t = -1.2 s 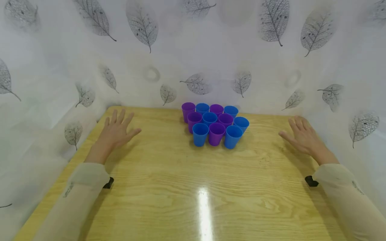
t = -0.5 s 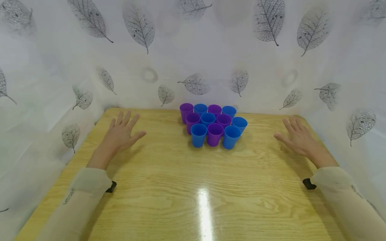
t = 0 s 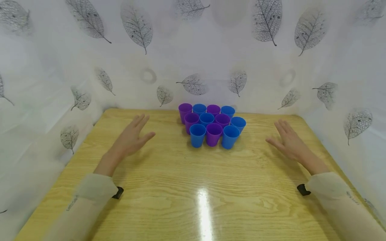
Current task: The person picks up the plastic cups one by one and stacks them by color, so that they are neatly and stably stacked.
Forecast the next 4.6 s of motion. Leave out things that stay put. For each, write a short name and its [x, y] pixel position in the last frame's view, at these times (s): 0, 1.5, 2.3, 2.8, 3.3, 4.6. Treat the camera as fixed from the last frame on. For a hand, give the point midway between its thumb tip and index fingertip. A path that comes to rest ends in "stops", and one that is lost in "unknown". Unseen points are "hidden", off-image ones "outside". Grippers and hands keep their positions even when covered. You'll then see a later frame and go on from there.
blue plastic cup: [197, 135] [197, 135] [197, 135] [198, 135] [198, 136] [185, 139]
blue plastic cup: [230, 137] [230, 137] [230, 137] [230, 137] [231, 137] [238, 143]
left hand: [151, 124] [181, 130] [193, 130] [195, 130] [198, 131] [186, 134]
right hand: [273, 130] [244, 135] [235, 134] [232, 135] [231, 135] [237, 139]

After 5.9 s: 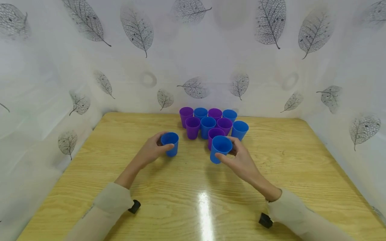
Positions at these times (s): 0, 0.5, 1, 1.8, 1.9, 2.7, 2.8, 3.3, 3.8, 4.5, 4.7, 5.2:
blue plastic cup: [220, 149] [209, 137] [198, 127] [180, 119] [177, 121] [169, 137] stops
right hand: [219, 147] [207, 135] [196, 123] [178, 115] [175, 116] [169, 127] [170, 128] [173, 129] [185, 138] [221, 154] [231, 152] [248, 150]

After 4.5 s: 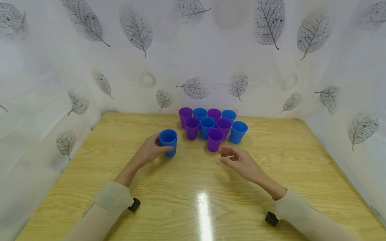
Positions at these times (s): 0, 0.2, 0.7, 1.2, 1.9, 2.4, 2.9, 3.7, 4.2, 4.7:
blue plastic cup: [238, 132] [238, 132] [238, 132] [238, 132] [238, 132] [239, 132] [238, 132] [243, 140] [240, 148] [226, 155]
right hand: [220, 154] [230, 153] [247, 150] [254, 142] [244, 131] [239, 127] [239, 127] [243, 134] [239, 144] [225, 151]

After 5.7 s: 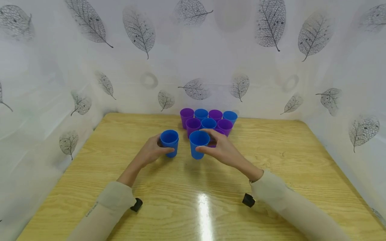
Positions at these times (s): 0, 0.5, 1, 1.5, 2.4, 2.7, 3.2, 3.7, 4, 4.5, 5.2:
blue plastic cup: [199, 144] [194, 131] [186, 122] [171, 123] [169, 133] stops
right hand: [197, 141] [193, 127] [185, 117] [169, 118] [169, 124] [177, 123] [188, 124] [204, 130] [217, 133] [234, 136] [255, 134]

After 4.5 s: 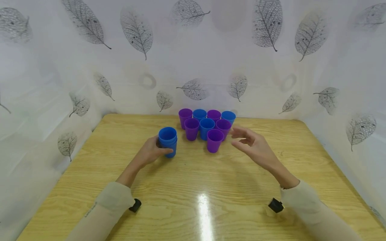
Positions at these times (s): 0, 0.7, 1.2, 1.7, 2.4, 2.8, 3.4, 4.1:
right hand: [232, 136] [253, 134] [256, 129] [250, 125] [237, 120] [232, 118] [229, 115] [232, 114]

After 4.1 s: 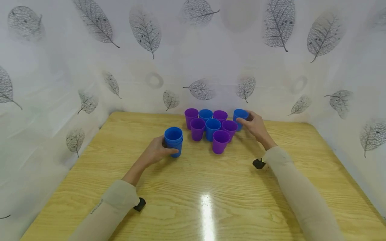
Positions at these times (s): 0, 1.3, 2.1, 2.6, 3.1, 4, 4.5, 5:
blue plastic cup: [240, 119] [250, 143] [236, 153] [222, 153] [208, 139] [178, 121] [173, 125] [173, 132]
right hand: [239, 115] [250, 138] [236, 149] [221, 149] [207, 136] [176, 116] [172, 120] [188, 122]

